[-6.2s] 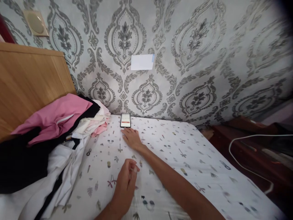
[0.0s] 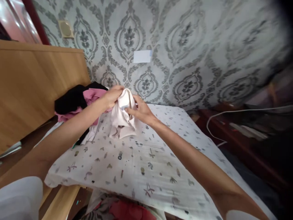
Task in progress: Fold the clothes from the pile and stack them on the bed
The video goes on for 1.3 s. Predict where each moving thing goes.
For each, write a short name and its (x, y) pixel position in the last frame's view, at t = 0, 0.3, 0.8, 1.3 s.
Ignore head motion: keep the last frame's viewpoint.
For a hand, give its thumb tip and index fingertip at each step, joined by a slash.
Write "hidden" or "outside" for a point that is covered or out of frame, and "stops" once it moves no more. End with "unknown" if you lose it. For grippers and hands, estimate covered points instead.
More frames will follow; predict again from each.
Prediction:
white T-shirt with navy zigzag stripes: (124, 115) (133, 118) (146, 122) (161, 141)
left hand: (129, 90)/(126, 91) (147, 94)/(141, 96) (100, 89)/(101, 88) (164, 97)/(167, 89)
right hand: (126, 108)/(127, 98) (151, 117)/(148, 115) (178, 111)/(178, 116) (204, 156)/(206, 156)

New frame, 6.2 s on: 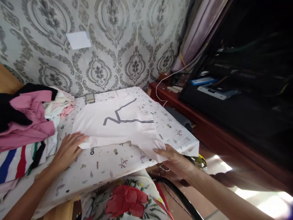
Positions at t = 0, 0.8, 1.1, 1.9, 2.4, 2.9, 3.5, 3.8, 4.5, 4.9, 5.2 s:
white T-shirt with navy zigzag stripes: (118, 122) (118, 124) (118, 124) (118, 124) (118, 125) (119, 129) (123, 132) (124, 131) stops

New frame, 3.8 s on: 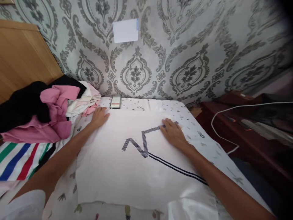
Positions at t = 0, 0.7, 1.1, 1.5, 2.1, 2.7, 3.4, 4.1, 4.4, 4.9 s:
smartphone in dark case: (116, 102) (116, 101) (110, 103) stops
white T-shirt with navy zigzag stripes: (143, 156) (145, 155) (145, 155) (144, 156) (141, 148) (138, 153) (135, 158) (137, 169) (138, 166) (136, 161)
left hand: (108, 114)/(106, 110) (119, 107)/(111, 100) (113, 108)/(105, 102) (112, 106)/(104, 102) (99, 128)/(98, 119) (91, 201)/(96, 197) (69, 208)/(79, 206) outside outside (178, 199)/(177, 172)
right hand: (161, 127)/(162, 122) (163, 127)/(162, 122) (163, 127)/(162, 122) (163, 127)/(162, 122) (160, 142)/(159, 133) outside outside unknown

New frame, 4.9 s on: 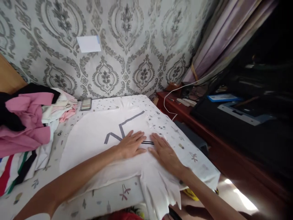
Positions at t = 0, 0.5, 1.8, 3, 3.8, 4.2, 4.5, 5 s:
white T-shirt with navy zigzag stripes: (119, 144) (122, 145) (120, 146) (119, 147) (121, 148) (122, 148) (125, 149) (119, 148)
left hand: (146, 150)/(145, 138) (103, 121)/(103, 116) (92, 112)/(92, 112) (87, 126)/(88, 129) (83, 126)/(85, 128) (93, 122)/(96, 121) (95, 127)/(92, 121) (114, 138)/(118, 133)
right hand: (149, 148)/(147, 136) (126, 121)/(126, 118) (127, 94)/(127, 93) (148, 119)/(145, 117) (146, 114)/(144, 111) (135, 112)/(134, 110) (132, 117)/(131, 114) (136, 138)/(133, 140)

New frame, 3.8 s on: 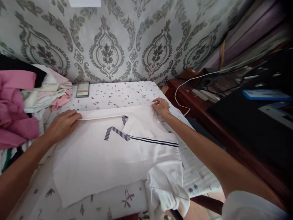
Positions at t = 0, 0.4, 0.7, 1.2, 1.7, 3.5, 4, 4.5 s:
white T-shirt with navy zigzag stripes: (123, 145) (124, 146) (127, 145) (121, 147) (121, 146) (122, 138) (124, 142) (124, 141)
left hand: (77, 119)/(80, 121) (89, 116)/(93, 113) (92, 120)/(89, 111) (116, 136)/(120, 130) (129, 124)/(129, 127) (83, 121)/(79, 113) (83, 121)/(79, 113) (79, 121)/(77, 114)
right hand: (153, 106)/(151, 102) (141, 103)/(139, 100) (136, 109)/(135, 105) (141, 137)/(137, 138) (142, 137)/(140, 130) unknown

